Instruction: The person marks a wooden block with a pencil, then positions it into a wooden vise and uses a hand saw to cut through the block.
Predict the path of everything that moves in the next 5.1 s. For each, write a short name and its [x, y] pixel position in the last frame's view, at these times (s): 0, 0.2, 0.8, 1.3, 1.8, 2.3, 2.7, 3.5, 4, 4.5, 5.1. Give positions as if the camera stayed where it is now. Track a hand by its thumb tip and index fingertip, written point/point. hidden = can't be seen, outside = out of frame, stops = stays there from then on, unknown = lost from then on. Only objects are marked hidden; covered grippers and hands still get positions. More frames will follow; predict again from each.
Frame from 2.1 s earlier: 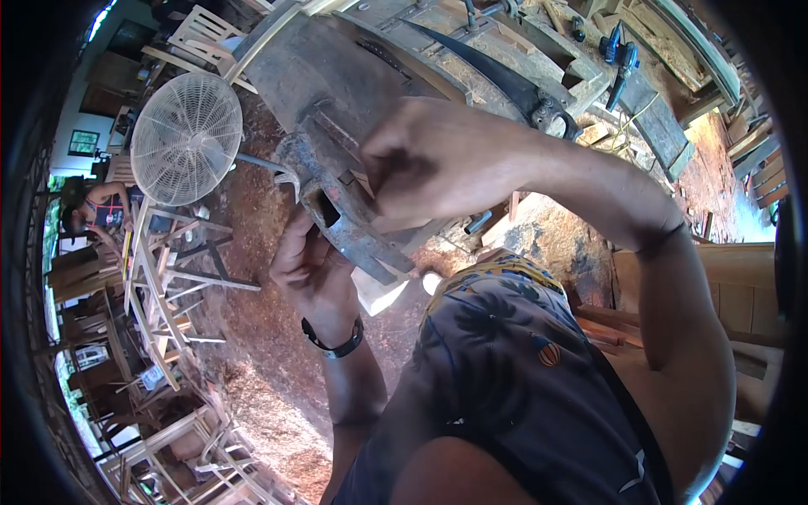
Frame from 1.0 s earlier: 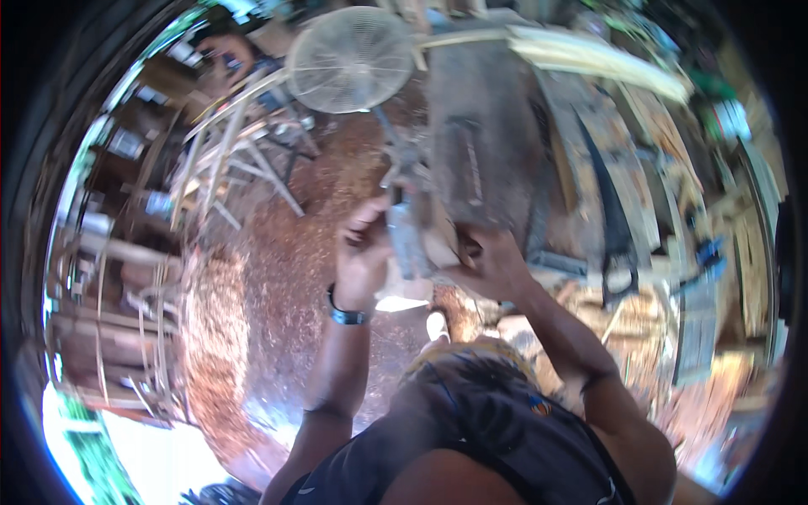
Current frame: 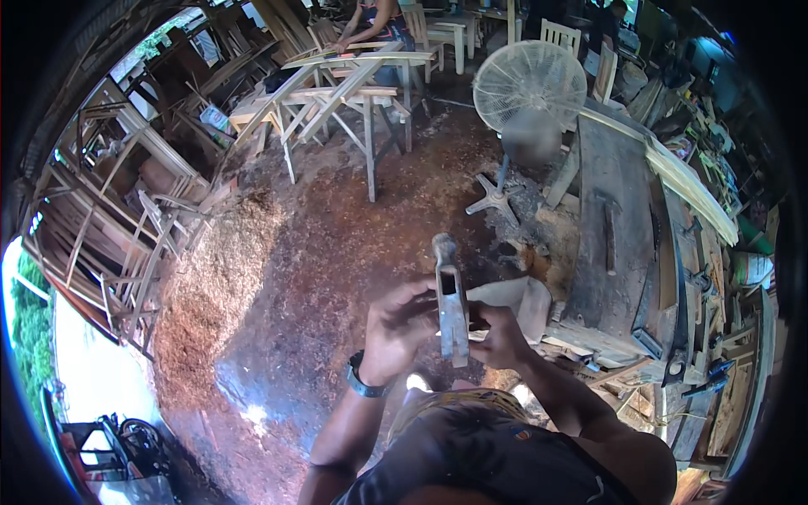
metal claw hammer head: [451, 300] [417, 297] [340, 234] [342, 132] [349, 82] [354, 45] [352, 36] [344, 42] stops
long wooden block: [472, 338] [438, 330] hidden hidden hidden hidden [352, 44] [363, 44] [355, 36] stops
left hand: [438, 322]/[438, 280] [402, 320]/[401, 280] [329, 235]/[329, 210] [333, 121]/[337, 108] [338, 77]/[340, 71] [342, 46]/[343, 38] [347, 34]/[344, 31] [347, 30]/[340, 32] [343, 36]/[339, 35] stops
right hand: [457, 341]/[453, 306] [423, 336]/[420, 307] [359, 267]/[360, 238] [351, 157]/[355, 145] [348, 99]/[348, 92] [352, 56]/[354, 57] [357, 51]/[352, 47] [355, 54]/[347, 52] [359, 46]/[350, 44] [366, 42]/[366, 42] [356, 37]/[356, 36]

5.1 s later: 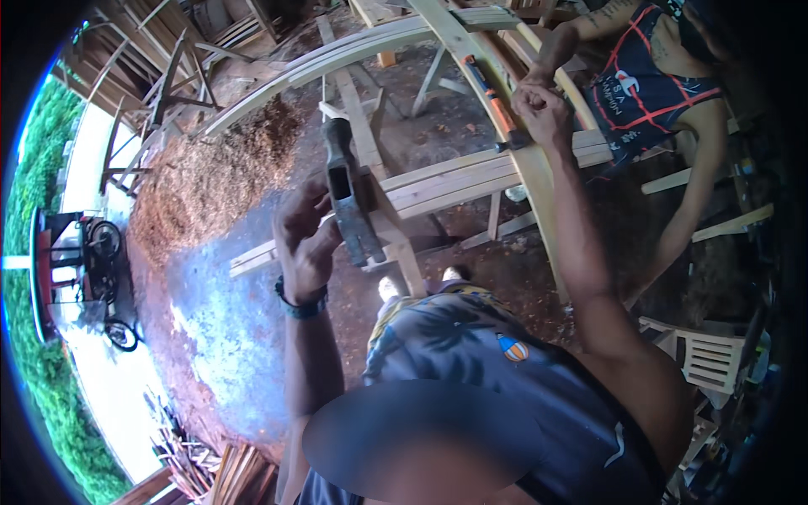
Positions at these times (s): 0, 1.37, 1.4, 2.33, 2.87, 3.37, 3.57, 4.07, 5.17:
metal claw hammer head: [348, 197] [324, 220] [323, 220] [343, 281] [324, 303] [324, 244] [334, 228] [366, 218] [381, 169]
long wooden block: [394, 240] [377, 215] [374, 215] [378, 248] [373, 255] [358, 237] [363, 231] hidden [359, 193]
yellow pencil: hidden [430, 205] [427, 205] [441, 251] [430, 264] [382, 230] [386, 220] [406, 204] [411, 151]
left hand: [343, 213]/[341, 174] [336, 239]/[325, 196] [335, 237]/[324, 195] [348, 291]/[352, 250] [298, 276]/[329, 251] [327, 252]/[334, 228] [346, 252]/[340, 216] [366, 248]/[354, 209] [375, 197]/[362, 159]
right hand: [519, 94]/[526, 86] [429, 208]/[412, 186] [425, 207]/[412, 187] [445, 256]/[427, 235] [430, 275]/[413, 246] [371, 273]/[361, 201] [375, 252]/[360, 188] [401, 227]/[382, 177] [405, 173]/[382, 124]

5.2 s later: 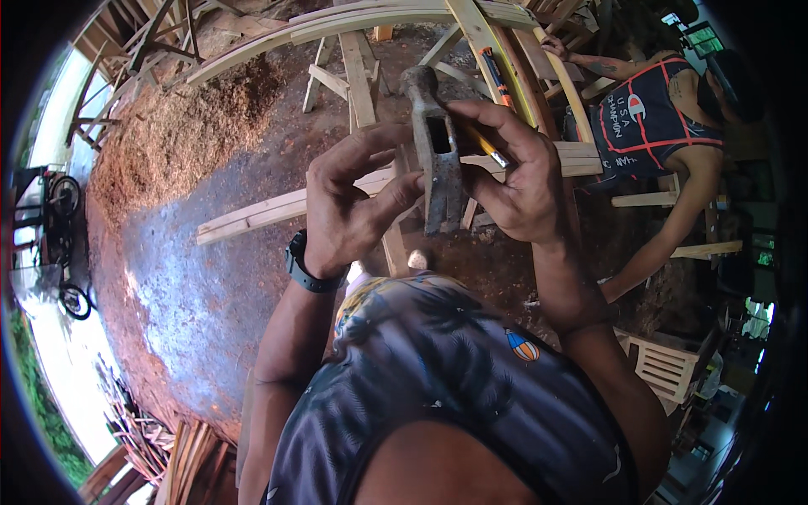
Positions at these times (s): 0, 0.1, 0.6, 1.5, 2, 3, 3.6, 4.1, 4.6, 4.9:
metal claw hammer head: [437, 149] [438, 150] [435, 152] [396, 162] [384, 169] [409, 167] [422, 197] [416, 227] [426, 171] [417, 177]
long wooden block: [407, 170] [409, 170] [421, 180] [439, 196] [432, 190] [437, 200] [409, 208] [407, 192] [405, 176] [403, 183]
yellow pencil: [477, 139] [480, 139] [472, 138] [472, 116] [437, 96] [496, 103] [359, 145] [354, 122] [349, 96] hidden
left hand: [425, 179]/[412, 132] [425, 175]/[412, 132] [412, 166]/[406, 132] [394, 179]/[388, 134] [385, 182]/[383, 146] [401, 190]/[393, 141] [406, 180]/[401, 145] [408, 176]/[398, 149] [414, 175]/[404, 135] [413, 179]/[407, 133]
right hand: [461, 160]/[454, 102] [459, 158]/[456, 102] [453, 153]/[447, 103] [469, 144]/[462, 140] [437, 128]/[433, 122] [488, 116]/[482, 112] [374, 160]/[390, 133] [363, 155]/[375, 141] [386, 112]/[372, 106] [453, 109]/[402, 121]

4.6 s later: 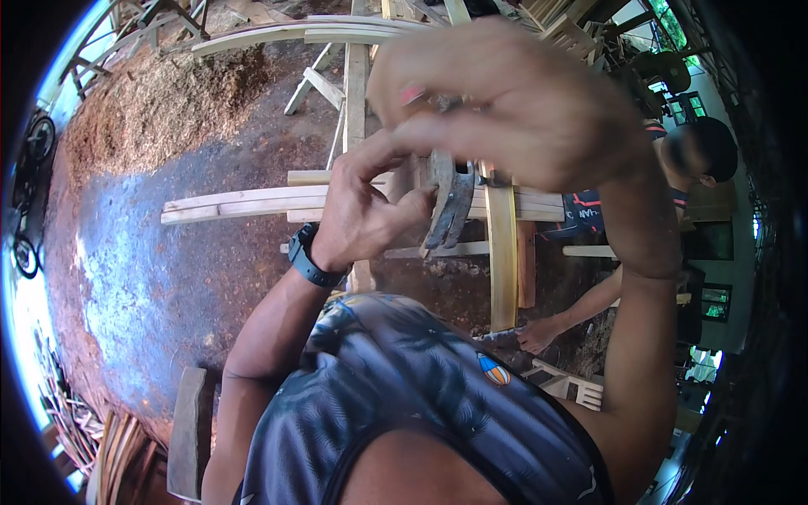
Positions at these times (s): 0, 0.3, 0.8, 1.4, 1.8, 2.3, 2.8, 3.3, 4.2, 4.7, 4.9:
metal claw hammer head: [451, 187] [459, 186] [464, 183] [444, 186] [492, 200] stops
long wooden block: [417, 189] [414, 195] [396, 193] [381, 186] [385, 209] [395, 219] [397, 224] [391, 218] [405, 209] [422, 201] [425, 200]
yellow pencil: [419, 100] hidden hidden hidden [510, 171] [491, 220] [486, 216] [485, 225] [521, 185] [504, 213] [502, 218]
left hand: [427, 189]/[423, 151] [426, 193]/[427, 150] [376, 187]/[383, 151] [344, 132]/[396, 164] [389, 154]/[401, 185] [416, 167]/[420, 190] [417, 168]/[421, 192] [406, 174]/[415, 183] [396, 162]/[429, 175] [452, 229]/[425, 174] [458, 233]/[431, 177]
right hand: [448, 124]/[437, 116] [483, 138]/[442, 137] [453, 187]/[464, 183] [448, 193]/[455, 185] [515, 152]/[491, 160] [479, 220]/[474, 215] [471, 221]/[472, 218] [471, 219]/[471, 220] [505, 184]/[502, 182] [491, 210]/[494, 212] [489, 212]/[487, 210]

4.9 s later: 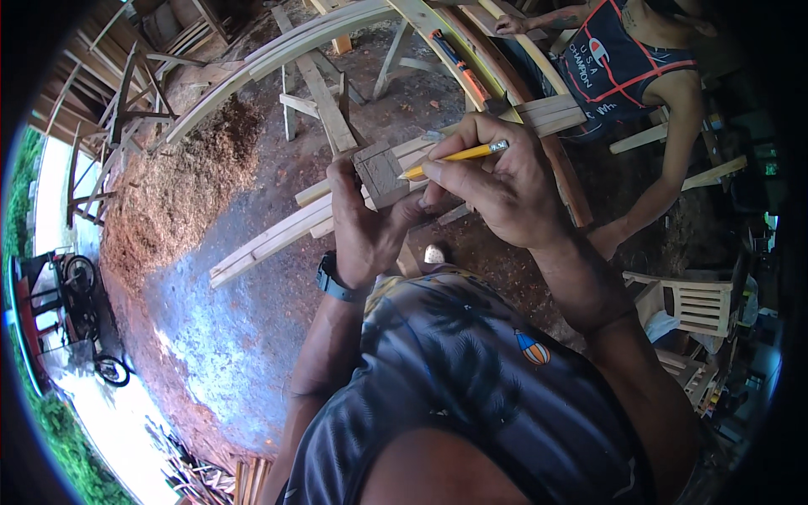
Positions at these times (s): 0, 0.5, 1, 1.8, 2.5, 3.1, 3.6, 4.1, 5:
long wooden block: [383, 177] [390, 182] [384, 181] [349, 197] [371, 224] [386, 168] [369, 162] [365, 159] [356, 162]
yellow pencil: [453, 159] [447, 142] [453, 163] [460, 123] [477, 197] [504, 190] [485, 198] [481, 202] [471, 191]
left hand: [431, 192]/[379, 152] [437, 194]/[380, 160] [440, 199]/[373, 155] [334, 173]/[325, 142] [415, 244]/[380, 187] [432, 196]/[408, 151] [429, 201]/[391, 146] [408, 180]/[385, 141] [388, 171]/[371, 137]
right hand: [433, 162]/[436, 159] [430, 156]/[435, 154] [427, 156]/[434, 157] [443, 124]/[443, 123] [459, 201]/[464, 196] [487, 184]/[492, 180] [464, 191]/[475, 188] [463, 194]/[473, 187] [449, 180]/[454, 179]

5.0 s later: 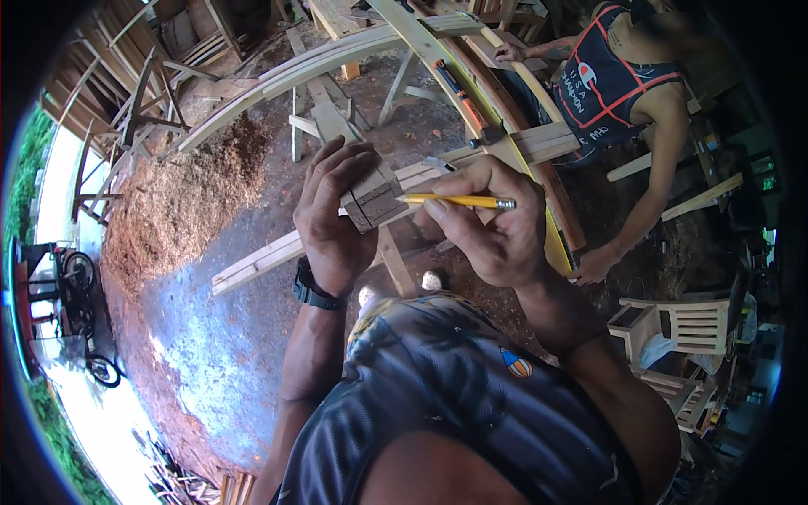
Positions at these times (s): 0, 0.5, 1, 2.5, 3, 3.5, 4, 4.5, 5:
metal claw hammer head: [443, 165] [443, 165] [443, 165] [443, 165] [445, 169] [381, 207] [196, 372] [154, 388] [161, 454]
long wooden block: [359, 174] [358, 175] [355, 171] [328, 242] [283, 273] [184, 385] outside outside outside
yellow pencil: [456, 199] [449, 183] [444, 181] hidden hidden hidden hidden hidden hidden
left hand: [386, 184]/[373, 153] [378, 183]/[372, 154] [372, 181]/[367, 150] [303, 228]/[284, 193] [270, 263]/[242, 240] [180, 373]/[166, 374] outside outside outside
right hand: [437, 190]/[442, 189] [435, 185]/[440, 182] [426, 182]/[433, 181] [523, 144]/[533, 136] [439, 180]/[440, 161] [382, 211]/[391, 198] [203, 367]/[201, 361] [161, 385]/[159, 380] [164, 452]/[163, 449]

